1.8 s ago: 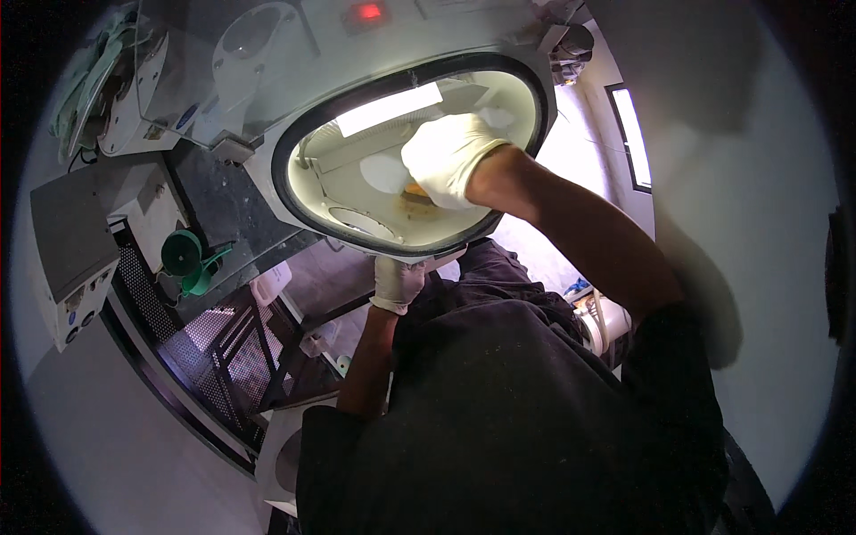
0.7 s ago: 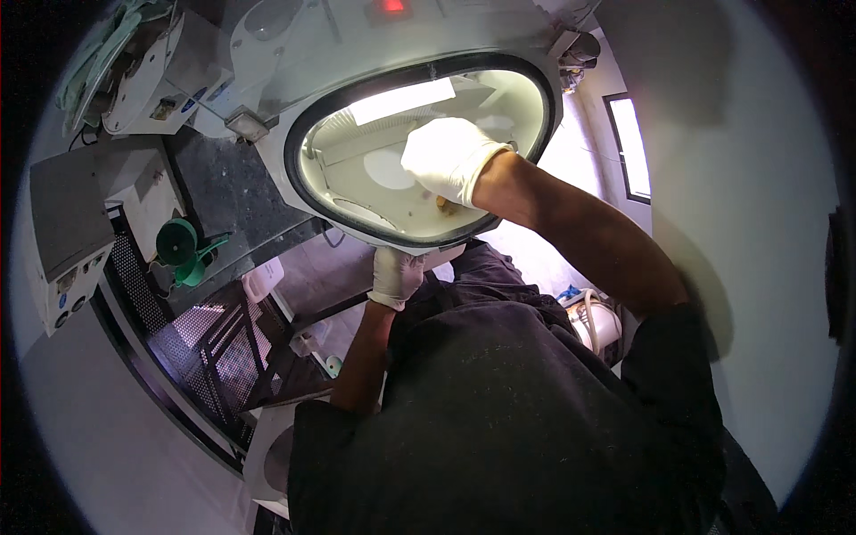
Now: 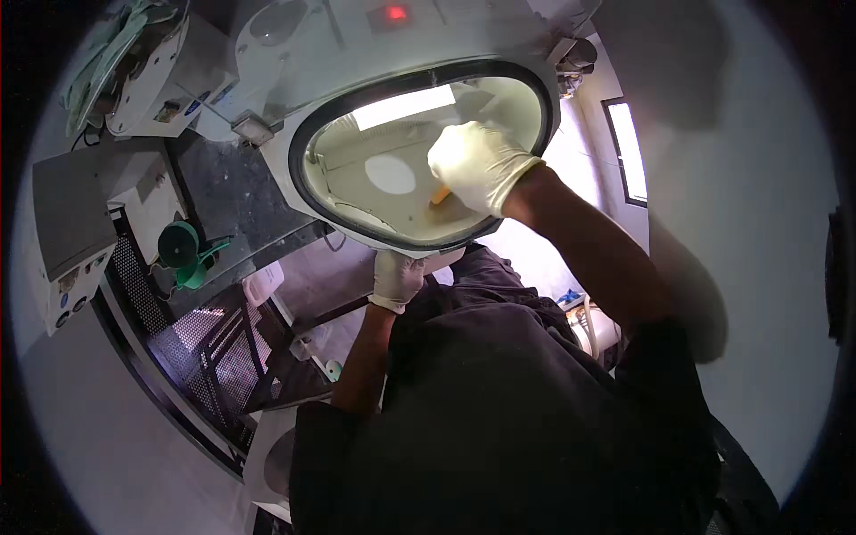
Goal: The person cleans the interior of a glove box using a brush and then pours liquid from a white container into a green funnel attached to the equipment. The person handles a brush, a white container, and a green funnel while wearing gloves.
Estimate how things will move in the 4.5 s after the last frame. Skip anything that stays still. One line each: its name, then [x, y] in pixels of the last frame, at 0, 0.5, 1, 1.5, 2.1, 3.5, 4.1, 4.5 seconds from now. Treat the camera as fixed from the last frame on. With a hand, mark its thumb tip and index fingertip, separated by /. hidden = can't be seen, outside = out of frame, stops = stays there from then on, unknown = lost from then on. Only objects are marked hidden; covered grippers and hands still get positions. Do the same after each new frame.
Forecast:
wooden-handled paintbrush: [441, 195] [440, 201] [439, 207] [437, 214] [417, 207] [407, 193] [434, 185] [428, 200]
right hand: [450, 173]/[447, 168] [472, 149]/[472, 144] [445, 188]/[448, 178] [439, 180]/[444, 170] [425, 199]/[430, 186] [416, 179]/[417, 171] [453, 175]/[453, 170] [440, 189]/[440, 180]

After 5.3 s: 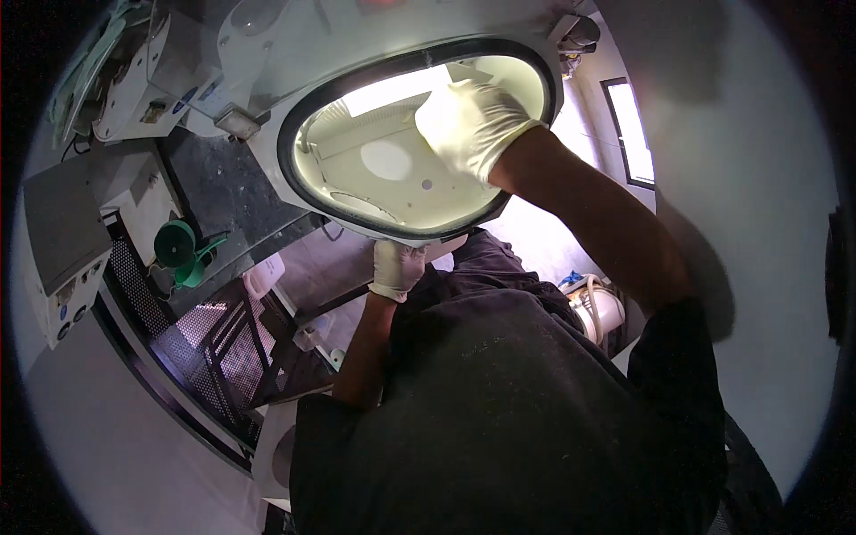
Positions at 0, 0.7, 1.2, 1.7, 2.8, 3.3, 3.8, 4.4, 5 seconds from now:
wooden-handled paintbrush: hidden hidden [401, 199] [434, 191] hidden [434, 172] [441, 178] [438, 173] [404, 139]
right hand: [441, 140]/[442, 131] [439, 169]/[442, 157] [410, 183]/[410, 179] [433, 159]/[432, 150] [445, 169]/[449, 159] [451, 170]/[454, 156] [458, 164]/[457, 157] [453, 157]/[443, 144] [432, 136]/[430, 127]

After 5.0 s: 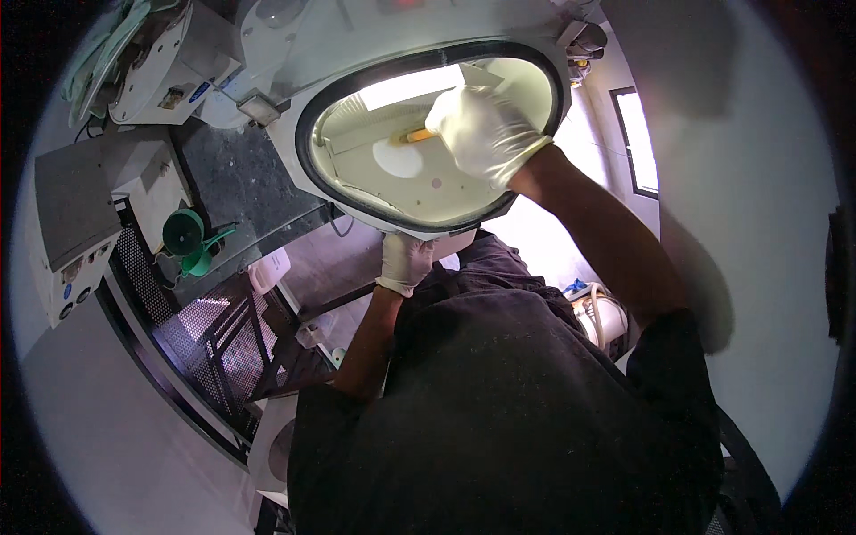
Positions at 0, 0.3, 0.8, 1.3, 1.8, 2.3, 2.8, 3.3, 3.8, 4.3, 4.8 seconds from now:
wooden-handled paintbrush: [417, 136] [448, 181] [439, 173] [430, 165] [392, 158] [418, 186] [461, 142] [461, 142] [458, 126] [468, 121] [478, 122]
white plastic container: [452, 243] [453, 243] [454, 242] [454, 242] [455, 242] [454, 241] [455, 240] [421, 253] [329, 293] [229, 195] [238, 193]
left hand: [434, 235]/[437, 224] [436, 232]/[438, 219] [433, 232]/[436, 223] [434, 234]/[438, 226] [435, 236]/[438, 224] [432, 235]/[436, 220] [437, 244]/[436, 237] [420, 285]/[410, 291] [338, 338]/[331, 331] [245, 225]/[241, 223] [252, 230]/[222, 223]
right hand: [445, 135]/[443, 127] [467, 168]/[461, 161] [442, 171]/[445, 163] [444, 158]/[450, 149] [402, 171]/[407, 161] [428, 177]/[434, 167] [502, 136]/[481, 126] [492, 131]/[488, 124] [495, 121]/[486, 106] [510, 128]/[503, 113] [528, 127]/[521, 115]

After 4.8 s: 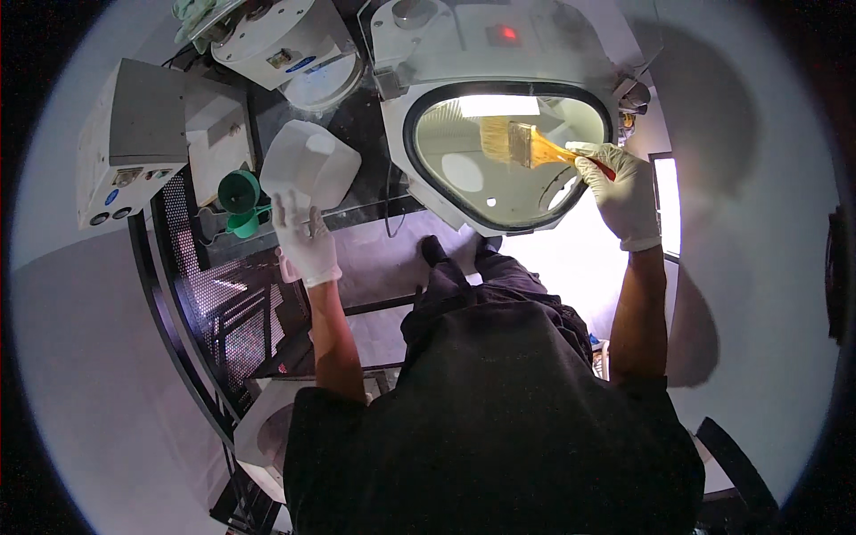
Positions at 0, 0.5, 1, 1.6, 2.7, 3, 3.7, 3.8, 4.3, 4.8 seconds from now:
wooden-handled paintbrush: [540, 148] [503, 169] [517, 182] [365, 213] [314, 256] [311, 253] [312, 259] [312, 259] [316, 253] [321, 229]
left hand: [313, 206]/[289, 190] [458, 230]/[476, 224] [467, 218]/[484, 229] [342, 211]/[353, 195] [295, 253]/[299, 240] [291, 251]/[298, 238] [293, 257]/[294, 244] [294, 256]/[295, 245] [302, 251]/[306, 243] [314, 220]/[320, 220]
right hand: [580, 159]/[575, 149] [559, 179]/[543, 167] [580, 192]/[557, 181] [487, 156]/[499, 151] [491, 185]/[490, 172] [506, 202]/[504, 197] [483, 196]/[474, 189] [486, 195]/[481, 192] [487, 190]/[486, 186] [497, 182]/[494, 175]

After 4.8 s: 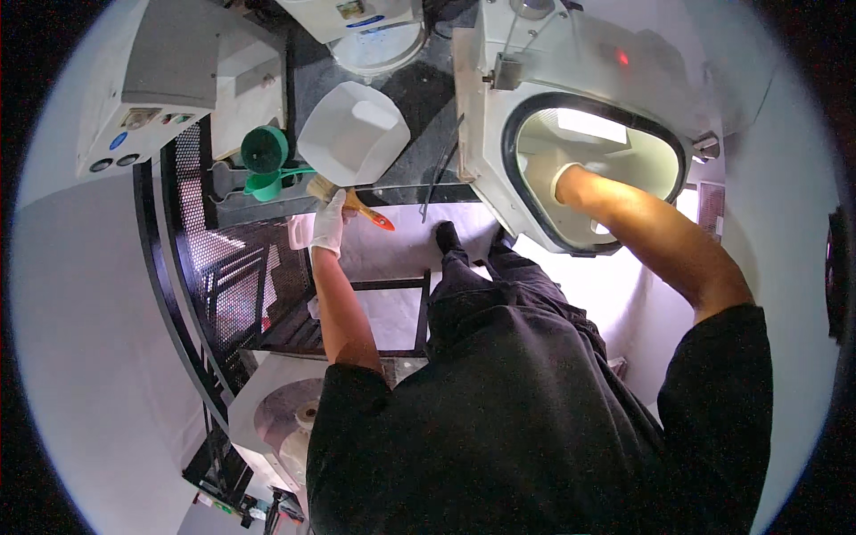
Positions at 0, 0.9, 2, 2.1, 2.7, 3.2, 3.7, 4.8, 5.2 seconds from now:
blue blasting pen with hose: hidden hidden [562, 117] [567, 119] [551, 117] [539, 138] [530, 153] [535, 157] [541, 157]
left hand: [341, 190]/[347, 191] [442, 209]/[451, 212] [484, 177]/[507, 160] [490, 175]/[512, 158] [478, 167]/[506, 157] [480, 174]/[504, 160] [496, 172]/[500, 155] [474, 174]/[484, 165] [477, 176]/[485, 159]
right hand: [545, 187]/[541, 179] [606, 146]/[611, 135] [599, 143]/[597, 135] [595, 143]/[594, 134] [584, 130]/[584, 126] [568, 172]/[569, 158] [563, 200]/[558, 191] [562, 184]/[561, 176] [677, 197]/[668, 187]

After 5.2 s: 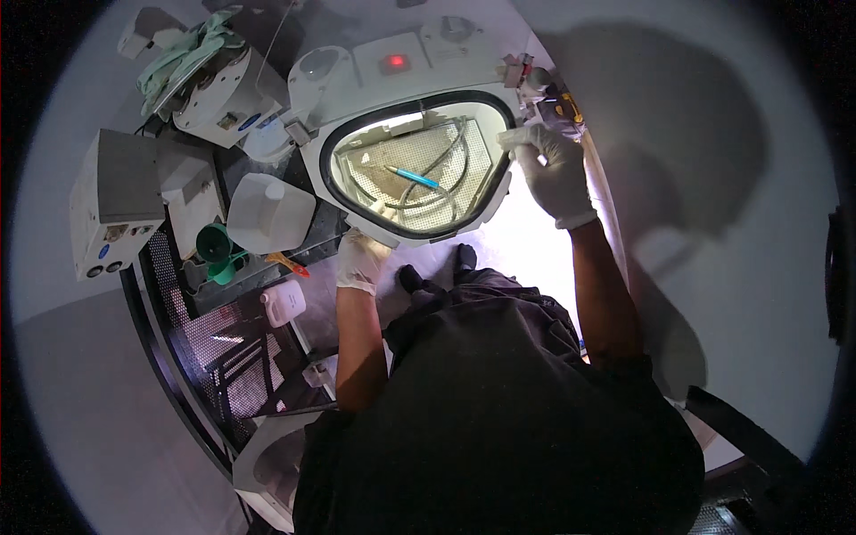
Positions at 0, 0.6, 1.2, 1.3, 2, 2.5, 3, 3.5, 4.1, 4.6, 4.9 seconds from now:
blue blasting pen with hose: [413, 177] [413, 177] [407, 160] [405, 159] [415, 162] stops
clear hinged lid: [391, 45] [391, 45] [391, 45] [391, 45] [391, 45] [388, 39] [418, 177] stops
left hand: [366, 213]/[375, 196] [427, 210]/[420, 177] [459, 220]/[465, 183] [462, 222]/[464, 179] [368, 241]/[371, 228] [347, 207]/[361, 191] [347, 206]/[362, 188] [323, 243]/[353, 241] [346, 212]/[355, 236] [348, 210]/[347, 238] [353, 212]/[347, 233]
right hand: [521, 145]/[505, 141] [496, 184]/[495, 188] [491, 203]/[491, 207] [489, 203]/[490, 209] [528, 76]/[528, 69] [478, 22]/[483, 7] [505, 197]/[501, 165] [497, 198]/[557, 140] [486, 152]/[408, 133] [466, 160]/[388, 148] [564, 139]/[495, 103]

